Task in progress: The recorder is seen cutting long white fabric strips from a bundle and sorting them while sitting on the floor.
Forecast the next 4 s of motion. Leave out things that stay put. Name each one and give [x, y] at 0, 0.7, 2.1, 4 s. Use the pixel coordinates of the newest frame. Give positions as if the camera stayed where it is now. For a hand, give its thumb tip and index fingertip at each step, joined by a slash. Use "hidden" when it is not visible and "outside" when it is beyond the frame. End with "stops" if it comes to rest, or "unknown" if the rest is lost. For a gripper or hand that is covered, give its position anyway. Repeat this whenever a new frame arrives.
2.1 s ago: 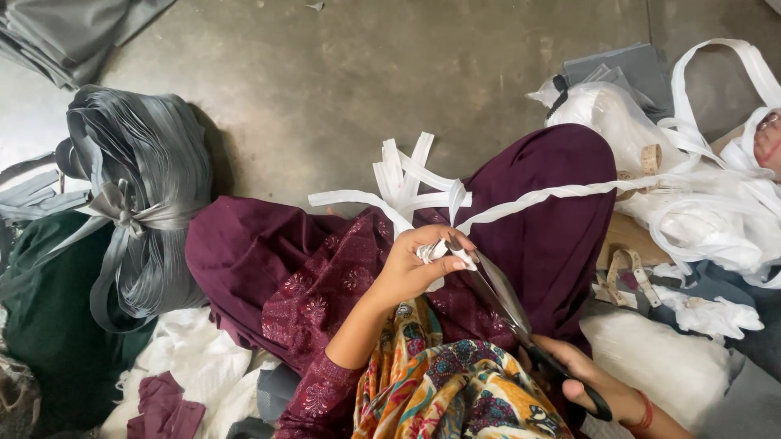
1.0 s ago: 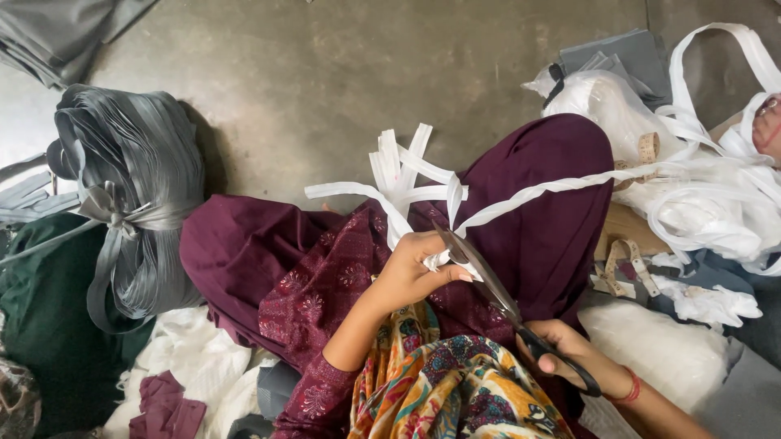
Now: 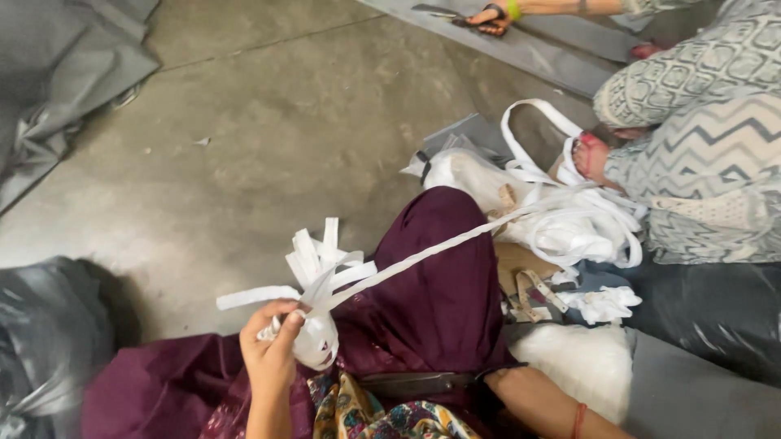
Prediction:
large black-handled scissors: [449, 382] [442, 366] stops
bunch of cut white strips: [315, 305] [332, 294] [311, 313] [265, 318]
long white fabric strip: [433, 250] [461, 240] [426, 269] [498, 318]
left hand: [298, 316]/[296, 309] [308, 327]/[304, 323] [266, 357]/[259, 355] [179, 346]/[170, 348]
right hand: [504, 408]/[498, 392] [380, 308]/[376, 259] [505, 219]/[504, 199] [729, 223]/[767, 240]

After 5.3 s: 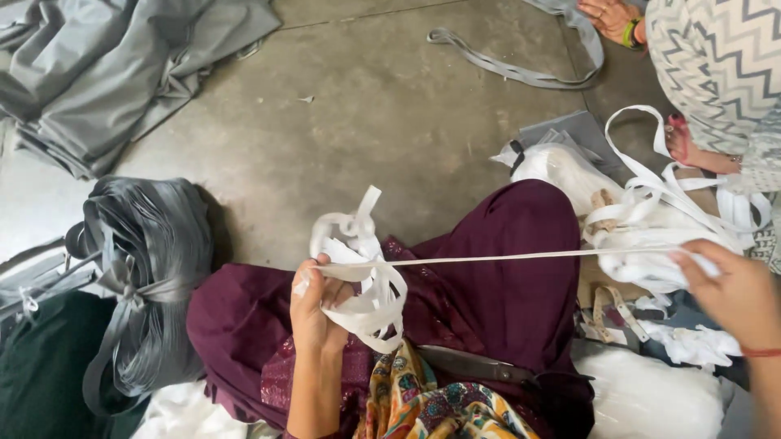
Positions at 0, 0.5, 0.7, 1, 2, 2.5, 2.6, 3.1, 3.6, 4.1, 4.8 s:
bunch of cut white strips: [364, 287] [346, 289] [343, 292] [357, 278] [366, 275] [372, 272] [372, 271] [375, 275] [386, 276] [335, 311] [312, 315]
long white fabric strip: [512, 256] [521, 259] [523, 261] [517, 256] [506, 262] [511, 260] [513, 260] [517, 256] [534, 248] [422, 305] [445, 280]
left hand: [310, 270]/[318, 267] [278, 267]/[289, 259] [267, 268]/[276, 260] [338, 271]/[342, 267] [411, 303]/[411, 298] [407, 295]/[409, 288] [406, 294]/[408, 287] [415, 303]/[416, 298] [393, 300]/[390, 296] [249, 294]/[251, 290] [198, 312]/[199, 309]

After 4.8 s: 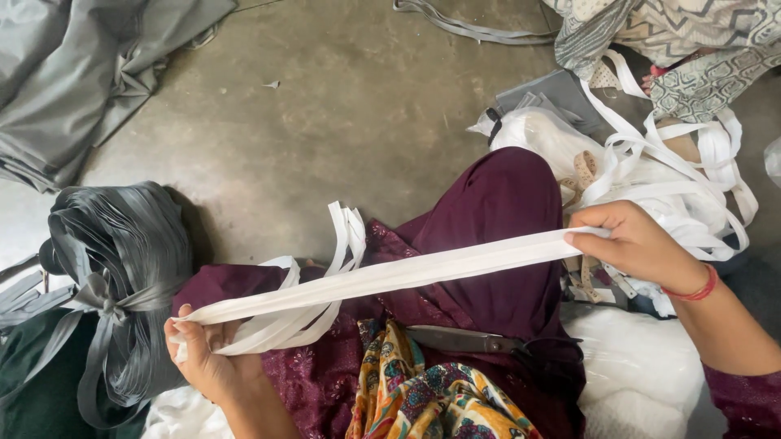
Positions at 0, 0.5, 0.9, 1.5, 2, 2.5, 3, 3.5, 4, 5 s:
large black-handled scissors: [491, 343] [491, 343] [491, 343] [491, 343] [491, 343] [491, 343] [491, 343] [491, 343] [491, 343] [522, 337]
bunch of cut white strips: [299, 315] [298, 315] [300, 314] [300, 313] [300, 310] [309, 300] [350, 275] [345, 276] [350, 291] [354, 280]
long white fabric strip: [427, 268] [428, 266] [431, 261] [432, 262] [475, 254] [479, 227] [440, 279] [512, 255] [427, 232] [448, 245]
left hand: [179, 324]/[181, 320] [172, 324]/[180, 319] [173, 324]/[179, 318] [177, 322]/[178, 319] [172, 321]/[179, 315] [185, 323]/[201, 304] [389, 284]/[391, 270] [422, 301]/[416, 287] [359, 301]/[358, 296] [359, 269]/[351, 268]
right hand: [571, 241]/[570, 249] [583, 237]/[568, 226] [586, 228]/[597, 223] [586, 232]/[586, 224] [587, 238]/[586, 231] [567, 242]/[565, 233] [457, 283]/[456, 274] [438, 296]/[436, 282] [483, 203]/[482, 193] [573, 381]/[558, 361]

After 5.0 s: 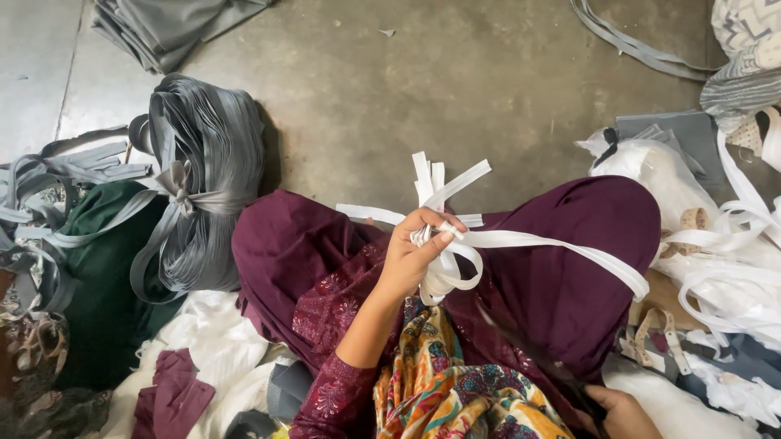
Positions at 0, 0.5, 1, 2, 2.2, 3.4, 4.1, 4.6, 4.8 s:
large black-handled scissors: [543, 360] [551, 344] [540, 330] [544, 354] [537, 365] [533, 359] stops
bunch of cut white strips: [442, 244] [446, 237] [441, 238] [448, 245] [444, 240] [432, 248] [389, 264] stops
long white fabric strip: [555, 243] [574, 245] [579, 245] [566, 243] [566, 245] [582, 274] [484, 273] [500, 255] [499, 261]
left hand: [450, 236]/[443, 232] [477, 250]/[469, 246] [499, 279]/[497, 255] [459, 232]/[465, 216] [448, 217]/[452, 206] [412, 240]/[405, 233] [322, 226]/[312, 224] stops
right hand: [584, 418]/[574, 395] [612, 404]/[559, 380] [598, 379]/[547, 370] [563, 399]/[573, 391] [587, 411]/[579, 383] [466, 294]/[473, 292] [584, 319]/[589, 313] [593, 343]/[599, 333] [589, 339]/[598, 331]

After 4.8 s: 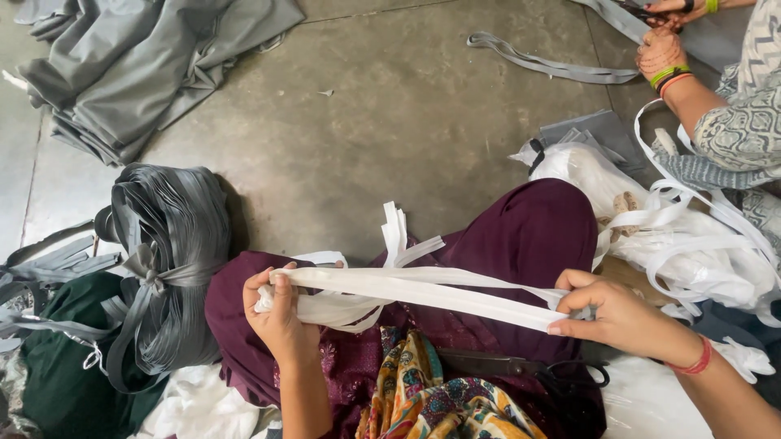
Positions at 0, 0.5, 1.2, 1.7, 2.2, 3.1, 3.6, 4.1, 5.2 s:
bunch of cut white strips: [348, 302] [348, 302] [341, 303] [339, 302] [343, 301] [340, 302] [341, 302] [340, 301] [394, 271]
long white fabric strip: [451, 276] [452, 264] [447, 294] [460, 277] [471, 275] [492, 249] [493, 253] [519, 255] [506, 273]
left hand: [281, 277]/[271, 276] [275, 277]/[268, 277] [255, 278]/[252, 277] [244, 279]/[243, 277] [248, 277]/[246, 277] [250, 277]/[250, 278] [252, 274]/[252, 275] [248, 277]/[245, 277] [378, 263]/[383, 252]
right hand: [550, 332]/[559, 323] [553, 322]/[562, 318] [585, 310]/[577, 318] [629, 278]/[627, 292] [624, 280]/[611, 269] [634, 244]/[636, 238] [633, 247]/[627, 238] [632, 252]/[629, 247] [495, 280]/[495, 275]

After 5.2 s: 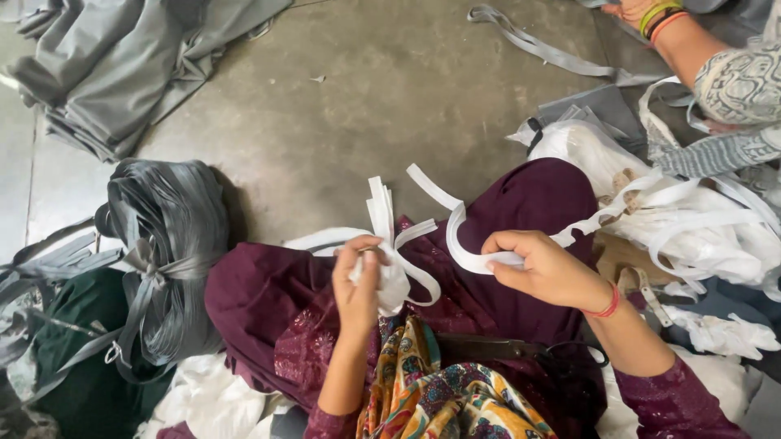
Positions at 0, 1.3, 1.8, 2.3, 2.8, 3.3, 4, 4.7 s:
large black-handled scissors: [515, 349] [515, 349] [515, 349] [546, 355] [518, 340] [516, 340] [505, 332] [506, 329]
bunch of cut white strips: [388, 262] [395, 274] [401, 270] [405, 267] [406, 262] [408, 263] [404, 261] [399, 258]
long white fabric strip: [500, 260] [487, 206] [494, 209] [500, 207] [499, 205] [501, 205] stops
left hand: [372, 254]/[377, 243] [366, 255]/[360, 254] [390, 246]/[382, 242] [403, 245]/[397, 243] [427, 258]/[421, 255] [430, 260]/[423, 257] [463, 294]/[467, 280] [456, 296]/[455, 279]
right hand: [489, 267]/[490, 262] [534, 291]/[542, 283] [580, 387]/[567, 368] [596, 406]/[576, 380] [583, 383]/[537, 353] [576, 380]/[531, 351] [570, 365]/[526, 366] [548, 367]/[548, 372]

